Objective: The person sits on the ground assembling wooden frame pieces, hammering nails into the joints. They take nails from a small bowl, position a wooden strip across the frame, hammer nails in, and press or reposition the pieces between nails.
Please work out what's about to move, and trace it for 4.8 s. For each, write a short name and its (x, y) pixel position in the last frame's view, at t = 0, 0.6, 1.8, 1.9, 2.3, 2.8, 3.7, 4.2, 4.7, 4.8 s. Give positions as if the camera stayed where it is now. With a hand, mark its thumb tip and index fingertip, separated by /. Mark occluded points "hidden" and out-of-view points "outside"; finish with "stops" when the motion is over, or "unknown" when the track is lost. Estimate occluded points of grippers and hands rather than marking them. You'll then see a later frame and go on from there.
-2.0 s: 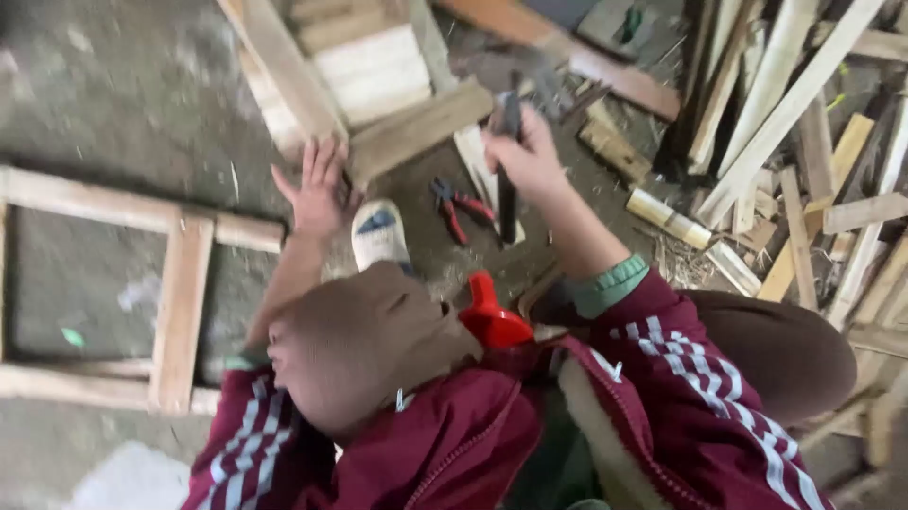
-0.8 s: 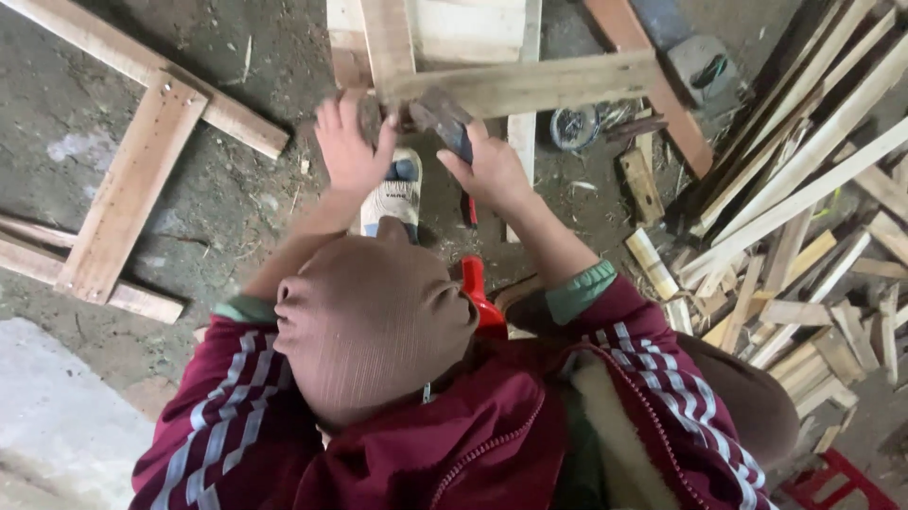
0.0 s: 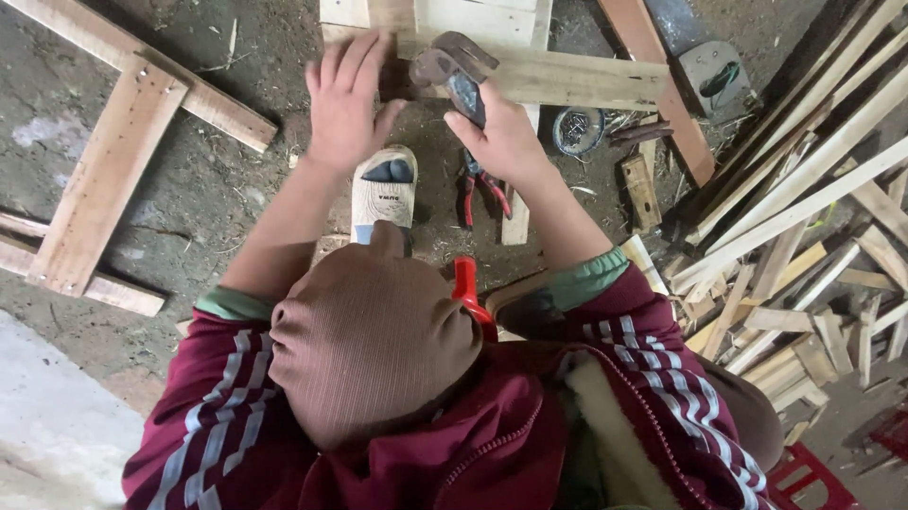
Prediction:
claw hammer: (467, 93) (517, 104) (460, 100) (477, 93) (476, 101) (477, 96) (501, 155) (470, 231) (469, 242) (469, 242)
L-shaped wooden frame piece: (518, 78) (522, 60) (520, 64) (523, 59) (518, 63) (519, 60) (524, 59) (524, 52) (510, 45) (511, 48)
left hand: (400, 102)/(382, 33) (412, 105)/(408, 32) (410, 106)/(401, 38) (404, 105)/(402, 36) (406, 109)/(405, 39) (407, 108)/(404, 34) (410, 107)/(408, 41) (403, 106)/(398, 42) (382, 93)/(377, 107) (360, 68)/(387, 79)
right hand: (453, 121)/(465, 93) (488, 112)/(488, 106) (448, 120)/(468, 108) (464, 113)/(482, 113) (466, 123)/(487, 113) (459, 112)/(490, 126) (484, 168)/(485, 146) (469, 198)/(476, 215) (598, 58)/(553, 70) (584, 50)/(549, 70)

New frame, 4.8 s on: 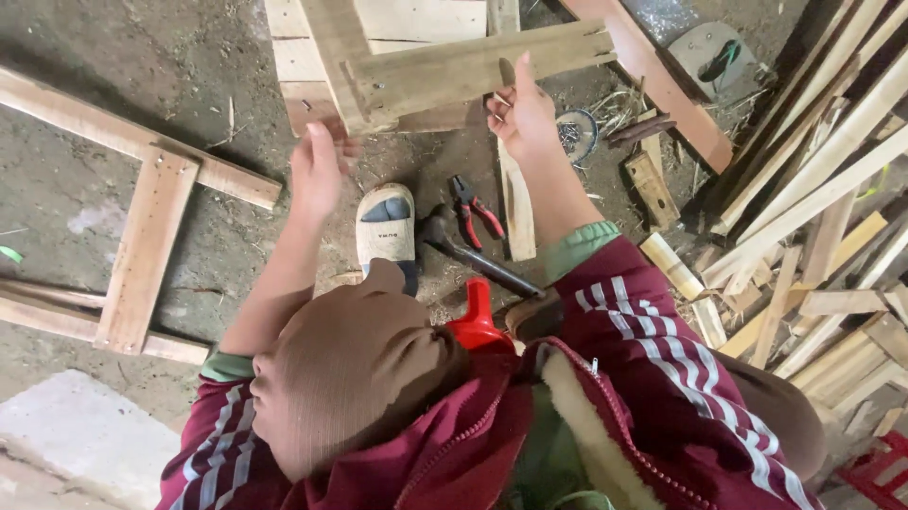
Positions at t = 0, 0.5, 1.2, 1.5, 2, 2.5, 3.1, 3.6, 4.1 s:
L-shaped wooden frame piece: (461, 71) (476, 83) (479, 116) (481, 116) (484, 111) (471, 106) (453, 109) (458, 104) (449, 104)
short brown wood scrap with holes: (650, 181) (650, 181) (650, 181) (650, 181) (650, 181) (650, 181) (650, 181) (650, 181) (654, 152)
left hand: (313, 123)/(349, 125) (352, 153)/(364, 152) (363, 178)/(364, 161) (363, 175)/(366, 164) (361, 172)/(363, 164) (351, 168)/(353, 158) (333, 161)/(331, 144) (338, 151)/(344, 127) (334, 169)/(345, 146)
right hand: (529, 57)/(503, 82) (529, 65)/(525, 64) (530, 104)/(526, 105) (527, 99)/(529, 112) (525, 97)/(524, 111) (492, 132)/(483, 136) (503, 145)/(499, 154) (575, 148)/(572, 151) (635, 165)/(665, 151)

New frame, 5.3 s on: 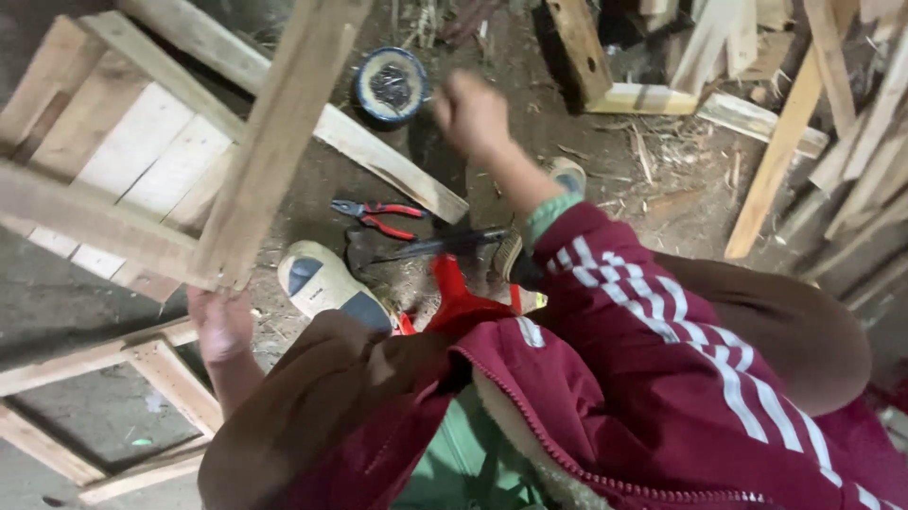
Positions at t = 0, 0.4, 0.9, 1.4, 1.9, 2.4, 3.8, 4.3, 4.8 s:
L-shaped wooden frame piece: (272, 142) (281, 145) (283, 149) (269, 197) (195, 301) (205, 320) (237, 304) (233, 301) (244, 289)
long pale wooden strip: (315, 116) (330, 117) (341, 107) (340, 61) (214, 133) (251, 165) stops
left hand: (230, 289)/(210, 251) (223, 270)/(206, 243) (227, 270)/(206, 249) (207, 319)/(178, 292) (156, 443)/(128, 404) (154, 465)/(143, 418) (210, 390)/(200, 364) (163, 394)/(172, 362) (163, 370)/(171, 349)
right hand: (442, 98)/(452, 97) (412, 198)/(439, 169) (436, 192)/(453, 156) (424, 168)/(440, 128) (298, 192)/(289, 131) (295, 114)/(294, 90) (317, 181)/(302, 162) (319, 179)/(306, 159) (313, 171)/(300, 155)

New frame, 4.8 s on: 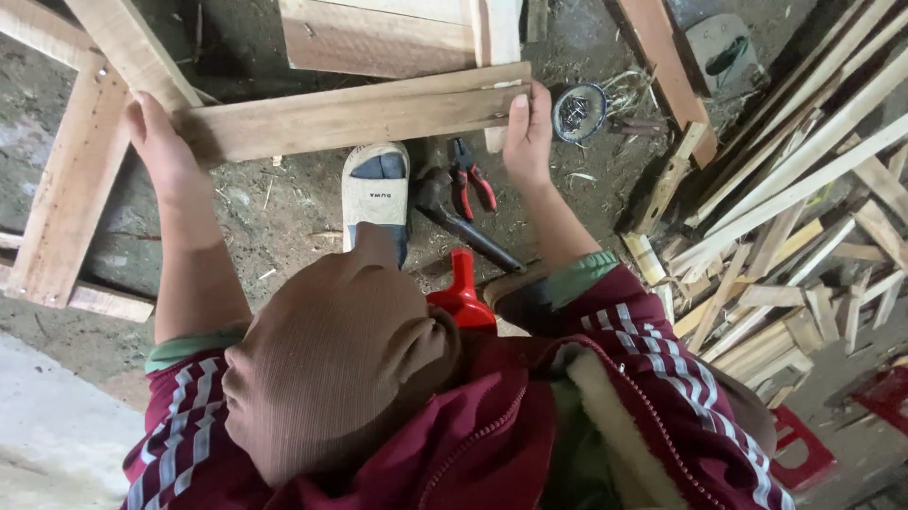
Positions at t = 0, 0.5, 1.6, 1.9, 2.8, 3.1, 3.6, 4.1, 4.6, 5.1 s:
L-shaped wooden frame piece: (338, 118) (330, 123) (322, 121) (336, 118) (343, 115) (343, 112) (343, 111) (353, 106) (345, 107) (342, 107)
long pale wooden strip: (499, 45) (499, 45) (485, 27) (489, 30) (494, 28) (492, 27) (493, 20) (494, 4) outside (487, 10)
left hand: (138, 100)/(153, 87) (156, 128)/(163, 107) (404, 121)/(411, 69) (432, 117)/(458, 72) (427, 123)/(455, 81) (423, 121)/(454, 80) (444, 122)/(452, 70) (461, 104)/(485, 71) (469, 115)/(486, 74) (458, 106)/(478, 72)
right hand: (519, 101)/(517, 80) (511, 97)/(511, 78) (510, 96)/(520, 72) (490, 140)/(485, 119) (481, 115)/(509, 75) (484, 113)/(508, 58) (482, 113)/(506, 55) (497, 109)/(517, 51) (490, 113)/(515, 50) (512, 151)/(521, 143)

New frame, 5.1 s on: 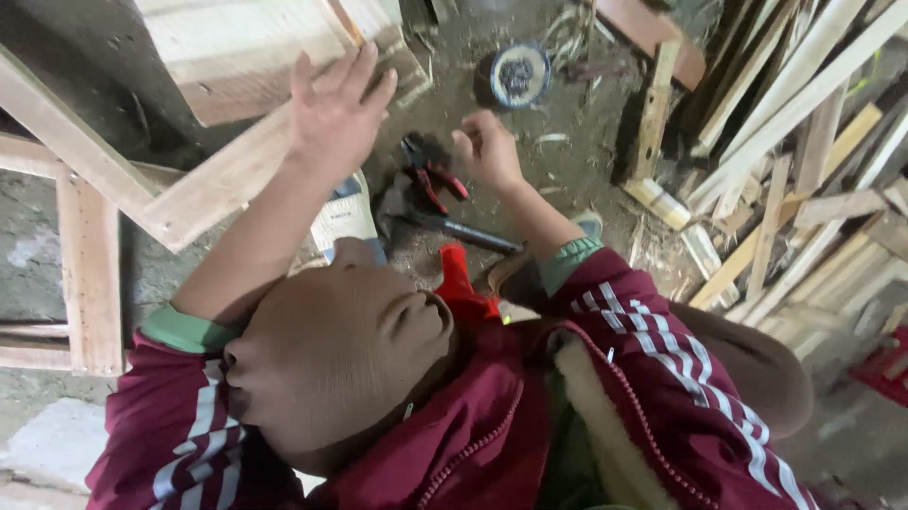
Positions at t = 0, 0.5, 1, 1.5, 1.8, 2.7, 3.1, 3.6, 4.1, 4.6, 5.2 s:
L-shaped wooden frame piece: (267, 153) (277, 147) (284, 142) (286, 130) (287, 132) (273, 148) (263, 158) (246, 157) (251, 162) (257, 172) (272, 162)
small metal nail: hidden hidden hidden hidden hidden (534, 74) (449, 66) (390, 63) (387, 72) (392, 74) hidden
left hand: (381, 114)/(389, 73) (377, 109)/(390, 73) (375, 112)/(386, 77) (379, 109)/(387, 78) (381, 109)/(388, 77) (387, 105)/(394, 75) (389, 103)/(390, 76) (384, 90)/(383, 71) (388, 81)/(382, 61) (391, 81)/(392, 73) (402, 81)/(404, 73)
right hand: (461, 138)/(468, 127) (450, 230)/(452, 217) (536, 95)/(533, 86) (536, 67)/(536, 58) (548, 61)/(545, 48) (540, 82)/(536, 69) (457, 69)/(450, 60) (402, 68)/(397, 56) (400, 79)/(394, 66) (405, 92)/(396, 69) (443, 222)/(441, 216)

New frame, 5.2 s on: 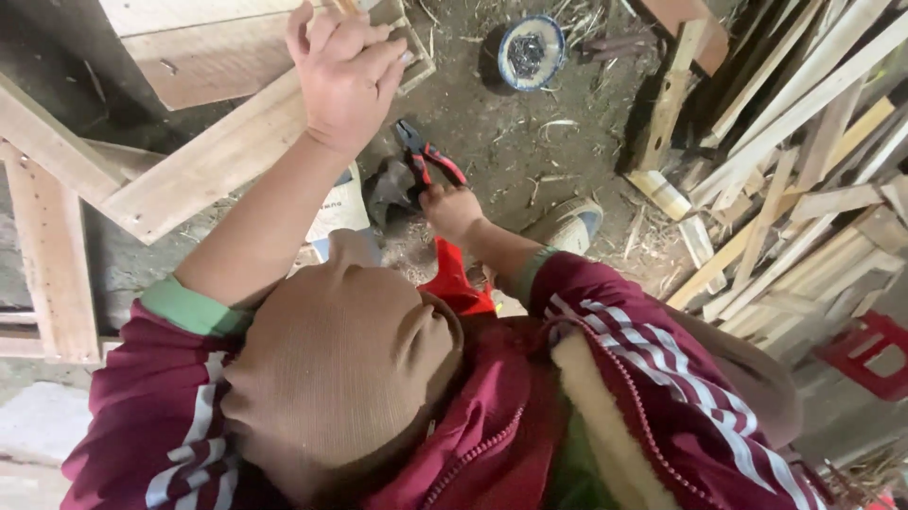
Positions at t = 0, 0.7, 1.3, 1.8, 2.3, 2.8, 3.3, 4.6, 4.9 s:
claw hammer: (433, 207) (483, 190) (460, 100) (463, 126) (473, 114) (460, 116) (464, 104) (436, 229) (436, 229)
L-shaped wooden frame piece: (248, 142) (236, 152) (232, 150) (234, 159) (231, 155) (230, 167) (229, 165) (237, 166) (240, 152)
long pale wooden strip: (355, 6) (355, 6) (355, 6) (355, 6) (355, 6) (355, 6) (355, 6) (355, 6) outside
left hand: (400, 52)/(404, 43) (399, 44)/(401, 44) (395, 47)/(397, 58) (404, 57)/(400, 57) (391, 60)/(402, 51) (396, 58)/(399, 55) (397, 55)/(385, 63) (396, 61)/(394, 61) (396, 63)/(400, 56)
right hand: (435, 206)/(432, 199) (457, 189)/(476, 192) (453, 136)/(483, 125) (447, 150)/(483, 130) (465, 149)/(482, 137) (449, 147)/(480, 146) (453, 142)/(481, 137) (449, 118)/(458, 66) (412, 104)/(404, 78)

